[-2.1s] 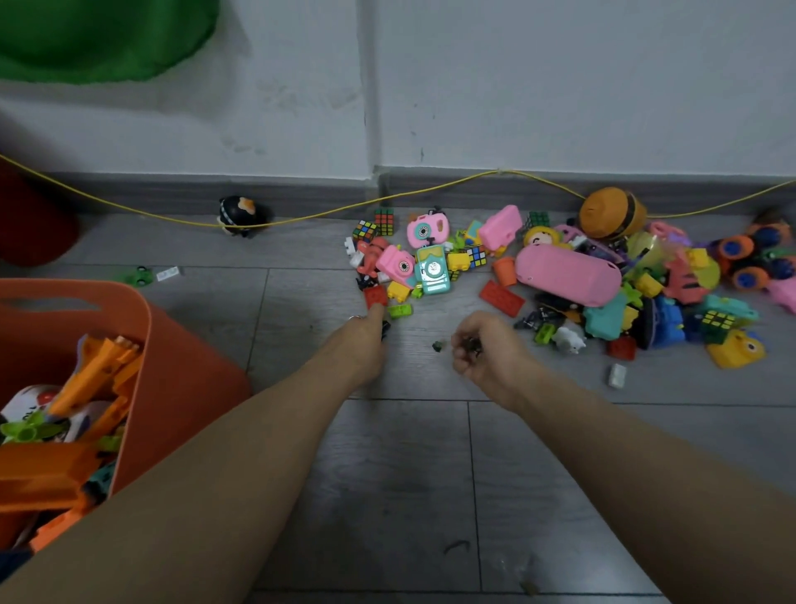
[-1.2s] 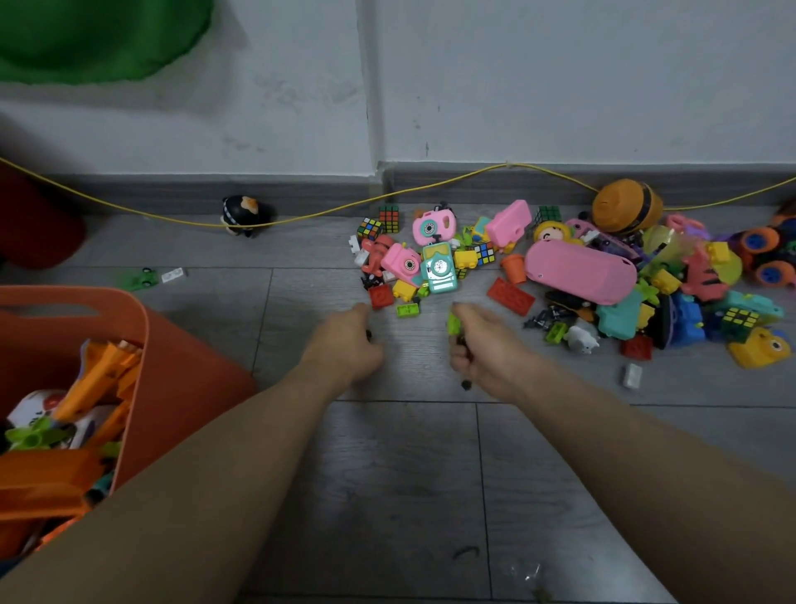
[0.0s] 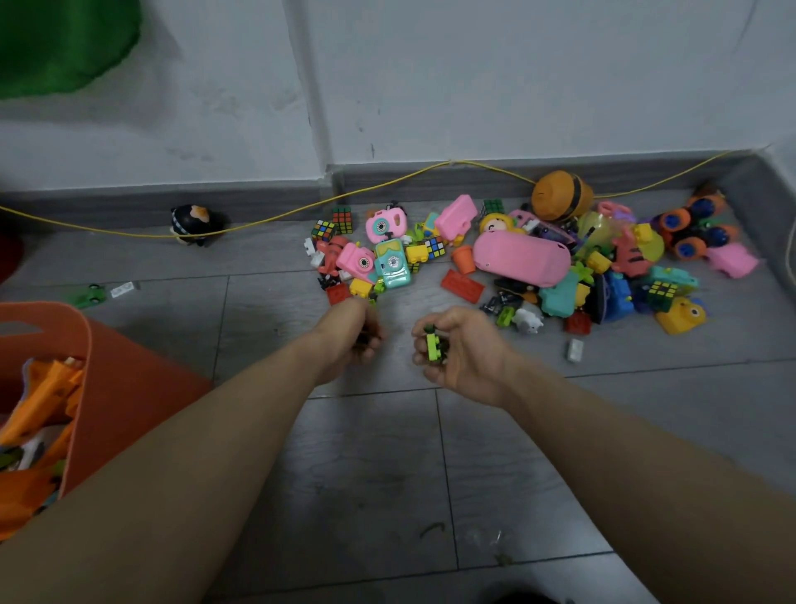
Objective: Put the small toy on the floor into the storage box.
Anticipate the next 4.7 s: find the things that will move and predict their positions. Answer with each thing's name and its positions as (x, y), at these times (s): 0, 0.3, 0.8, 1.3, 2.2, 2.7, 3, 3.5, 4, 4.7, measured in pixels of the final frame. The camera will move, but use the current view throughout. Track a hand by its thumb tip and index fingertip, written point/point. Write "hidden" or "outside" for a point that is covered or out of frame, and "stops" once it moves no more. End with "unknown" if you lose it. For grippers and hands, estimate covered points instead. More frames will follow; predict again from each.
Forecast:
teal toy camera: (392, 263) (392, 263) (392, 263) (392, 263) (383, 269) (387, 282) (393, 283) (154, 163) (25, 430) (25, 430)
green and black toy pieces: (434, 345) (438, 343) (443, 339) (449, 335) (426, 326) (415, 321) (421, 326) (204, 253) hidden hidden
small yellow block: (361, 288) (361, 288) (361, 288) (361, 288) (357, 286) (361, 298) (333, 309) (26, 249) hidden hidden
small red block: (338, 294) (338, 294) (338, 294) (338, 283) (338, 276) (338, 272) (329, 295) hidden hidden hidden
left hand: (370, 324)/(378, 325) (378, 299)/(382, 309) (382, 312)/(351, 300) (380, 294)/(361, 284) (377, 294)/(345, 266) (375, 301)/(358, 274) (350, 315)/(328, 297) (67, 267)/(17, 245) outside (302, 314)/(280, 261)
right hand: (432, 326)/(417, 333) (493, 316)/(488, 345) (506, 347)/(517, 366) (440, 307)/(433, 318) (390, 272)/(401, 272) (380, 282)/(387, 293) (385, 282)/(394, 295) (97, 180)/(139, 212) outside (393, 305)/(408, 241)

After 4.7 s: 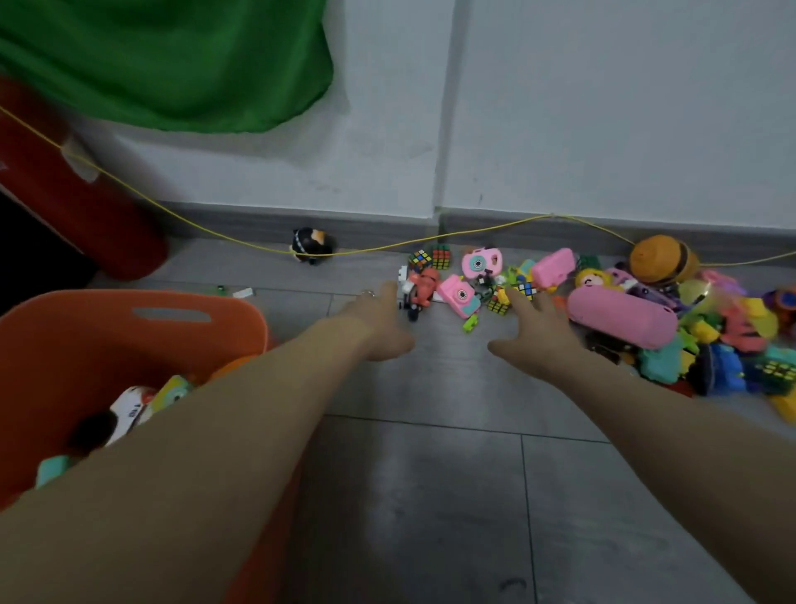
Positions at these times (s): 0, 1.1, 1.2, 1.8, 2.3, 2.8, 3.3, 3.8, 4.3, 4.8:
coral red toy figure: (423, 288) (422, 322) (417, 324) (406, 352) (300, 241) (95, 403) hidden hidden hidden hidden
mini puzzle cube: (525, 288) hidden hidden (491, 345) (401, 261) (219, 421) hidden hidden hidden hidden
pink toy camera: (458, 295) (458, 315) (465, 312) (448, 351) (448, 351) (448, 351) (448, 351) (463, 360) (458, 355) hidden
flat red brick: (556, 332) (556, 332) (556, 332) (556, 332) (556, 332) (556, 332) (556, 332) (540, 343) (523, 355) (504, 368)
small yellow block: (504, 296) (504, 296) (504, 296) (504, 296) (504, 296) (504, 296) (504, 296) (523, 353) (509, 366) (509, 343)
lime green brick: (470, 324) (470, 324) (470, 324) (470, 324) (470, 324) (470, 324) (470, 324) (470, 324) (487, 377) (476, 352)
left hand: (408, 339)/(390, 287) (430, 329)/(425, 298) (425, 334)/(418, 306) (405, 357)/(408, 339) (300, 280)/(309, 242) (138, 341)/(156, 319) (444, 360)/(426, 309) (480, 384)/(474, 343) (477, 377)/(478, 353) (432, 330)/(421, 342)
right hand: (488, 343)/(508, 285) (460, 335)/(477, 295) (465, 334)/(479, 301) (488, 345)/(488, 338) (379, 244)/(385, 236) (206, 271)/(209, 269) (503, 376)/(518, 328) (524, 356)/(526, 341) (503, 364)/(519, 348) (507, 337)/(495, 342)

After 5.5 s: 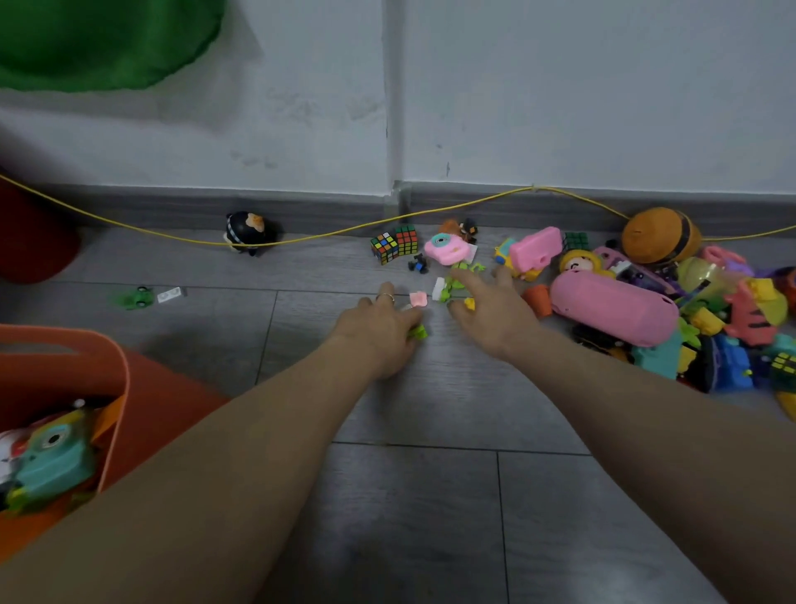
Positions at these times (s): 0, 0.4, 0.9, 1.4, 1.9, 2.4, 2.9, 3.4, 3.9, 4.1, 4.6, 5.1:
pink toy camera: hidden hidden hidden hidden (413, 320) (207, 390) outside outside hidden hidden hidden hidden
pink toy camera with blue lens: (446, 248) (434, 249) (457, 278) (486, 280) (485, 283) (416, 206) outside (65, 403) (65, 403) (65, 403) hidden hidden
flat red brick: hidden hidden hidden (503, 359) (503, 362) (435, 330) outside hidden hidden hidden hidden hidden
small yellow block: (470, 304) (452, 297) (473, 322) (504, 319) (504, 321) (444, 261) (289, 375) (61, 541) hidden hidden hidden hidden
lime green brick: (418, 333) (424, 320) (427, 336) (455, 352) (431, 321) (326, 241) hidden hidden hidden hidden hidden hidden
green toy frog: (460, 279) (455, 267) (489, 290) hidden hidden hidden outside hidden hidden hidden hidden hidden
yellow and black toy vehicle: hidden hidden hidden hidden hidden hidden hidden hidden hidden hidden (667, 364) (643, 364)
square red block: (676, 394) (676, 394) (676, 394) (676, 394) (676, 394) hidden hidden hidden hidden hidden hidden (637, 385)
black and orange toy: hidden hidden hidden hidden hidden hidden hidden hidden hidden (610, 346) (610, 346) (550, 351)
teal toy camera: (658, 356) (658, 356) (658, 356) (658, 356) (658, 356) (658, 356) (658, 356) (658, 356) (658, 356) (658, 356) (577, 348) (568, 349)
left hand: (422, 331)/(416, 310) (424, 319)/(431, 294) (429, 335)/(437, 313) (457, 353)/(463, 329) (431, 328)/(414, 329) (330, 258)/(306, 267) outside (170, 350)/(166, 356) (532, 417)/(510, 377) (548, 407)/(536, 348) (526, 412)/(518, 326) (570, 416)/(565, 303)
right hand: (455, 299)/(452, 266) (434, 301)/(426, 277) (454, 324)/(462, 308) (481, 316)/(496, 319) (479, 314)/(499, 322) (400, 254)/(426, 262) outside (312, 342)/(317, 338) (610, 393)/(631, 350) (626, 369)/(644, 328) (573, 368)/(565, 328) (603, 375)/(622, 330)

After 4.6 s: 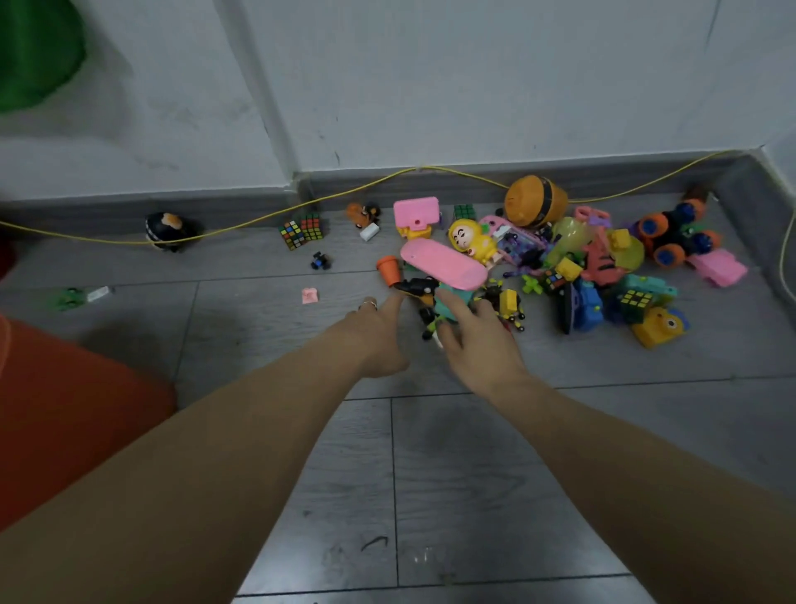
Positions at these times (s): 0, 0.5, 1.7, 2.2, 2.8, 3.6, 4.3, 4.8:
yellow and black toy vehicle: (509, 304) (501, 309) (489, 320) (489, 320) (489, 320) (489, 320) (489, 320) (480, 322)
square red block: hidden (502, 328) (473, 353) (473, 353) (468, 348) (474, 370) (500, 371) hidden
small white block: hidden (506, 376) (479, 386) hidden hidden hidden hidden hidden
black and orange toy: (418, 289) (432, 307) (427, 333) (413, 368) (415, 365) (419, 366) hidden hidden
left hand: (406, 359)/(401, 289) (442, 359)/(439, 265) (430, 358)/(424, 308) (419, 349)/(420, 324) (415, 372)/(413, 349) (425, 369)/(416, 357) (426, 343)/(426, 341) (425, 337)/(430, 343)
right hand: (444, 318)/(438, 286) (473, 322)/(496, 284) (490, 329)/(510, 346) (476, 377)/(486, 366) (465, 355)/(472, 357) (466, 365)/(478, 332) (498, 351)/(493, 346) (458, 347)/(479, 295)

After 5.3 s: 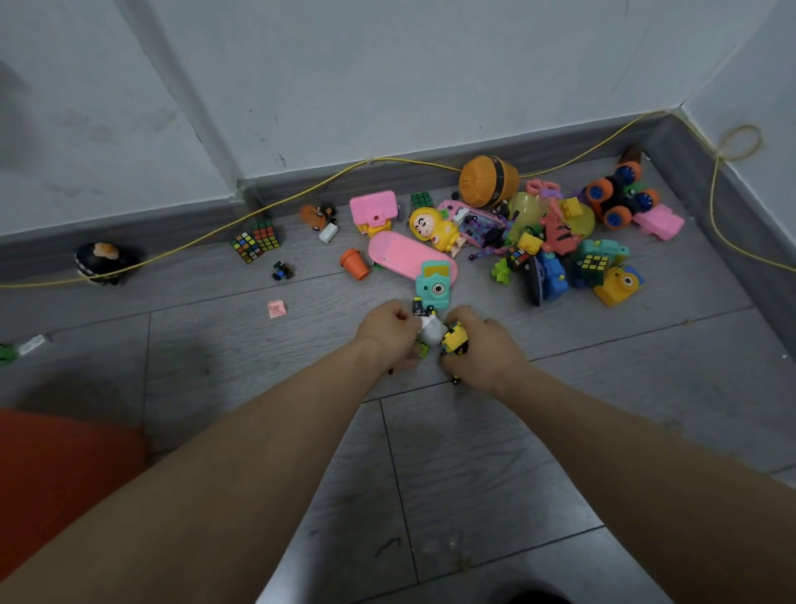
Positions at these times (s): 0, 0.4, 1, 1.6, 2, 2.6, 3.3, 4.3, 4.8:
white toy animal: (432, 329) (431, 327) (427, 325) (342, 267) outside outside stops
yellow and black toy vehicle: (454, 338) (452, 337) (453, 334) (413, 261) outside outside hidden hidden hidden
lime green brick: (422, 350) (418, 348) (416, 349) (320, 301) outside outside stops
black and orange toy: hidden hidden hidden (288, 306) outside outside stops
teal toy camera: (434, 286) (434, 286) (434, 286) (434, 286) (434, 286) (434, 286) (434, 286) (432, 294) (419, 306)
left hand: (416, 319)/(415, 323) (427, 316)/(415, 316) (432, 327)/(416, 319) (339, 272)/(327, 260) outside outside (367, 362)/(359, 311) (304, 321)/(299, 317) (361, 318)/(371, 319)
right hand: (442, 357)/(446, 321) (438, 356)/(439, 309) (446, 355)/(446, 320) (384, 289)/(388, 253) outside (98, 316)/(89, 301) (435, 350)/(449, 319) (440, 287)/(453, 289) (402, 306)/(418, 301)

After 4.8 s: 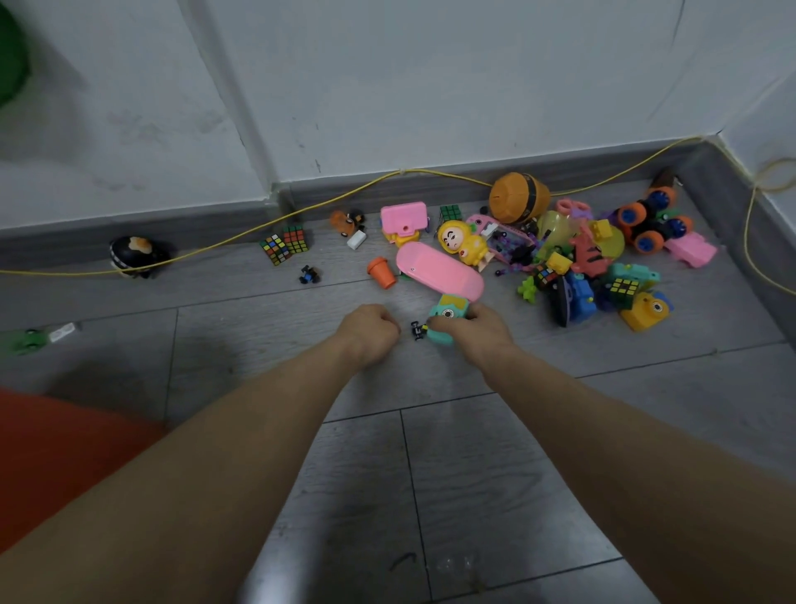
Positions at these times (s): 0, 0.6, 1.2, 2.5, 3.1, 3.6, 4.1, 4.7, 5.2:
teal toy camera: (445, 320) (473, 310) (476, 301) (353, 307) outside hidden hidden hidden hidden
long pink oval case: (439, 270) (439, 270) (437, 264) (151, 255) outside hidden hidden hidden hidden
yellow cartoon doll: (463, 243) (463, 243) (463, 240) (326, 236) outside hidden hidden hidden hidden
small orange cup: (382, 273) (382, 273) (382, 273) (382, 273) (382, 273) (382, 273) (382, 273) (407, 291) (388, 292)
blue and purple toy cluster: (570, 294) (570, 294) (570, 294) (570, 294) (570, 294) (570, 294) (560, 278) (516, 306) (483, 314)
left hand: (386, 328)/(395, 329) (427, 333)/(421, 314) (420, 303)/(431, 288) (147, 204)/(150, 223) unknown
right hand: (427, 318)/(442, 314) (469, 295)/(453, 300) (473, 266)/(487, 241) (293, 289)/(294, 267) outside (410, 311)/(409, 280) (536, 291)/(587, 235) (502, 308)/(521, 276) (464, 327)/(485, 267)

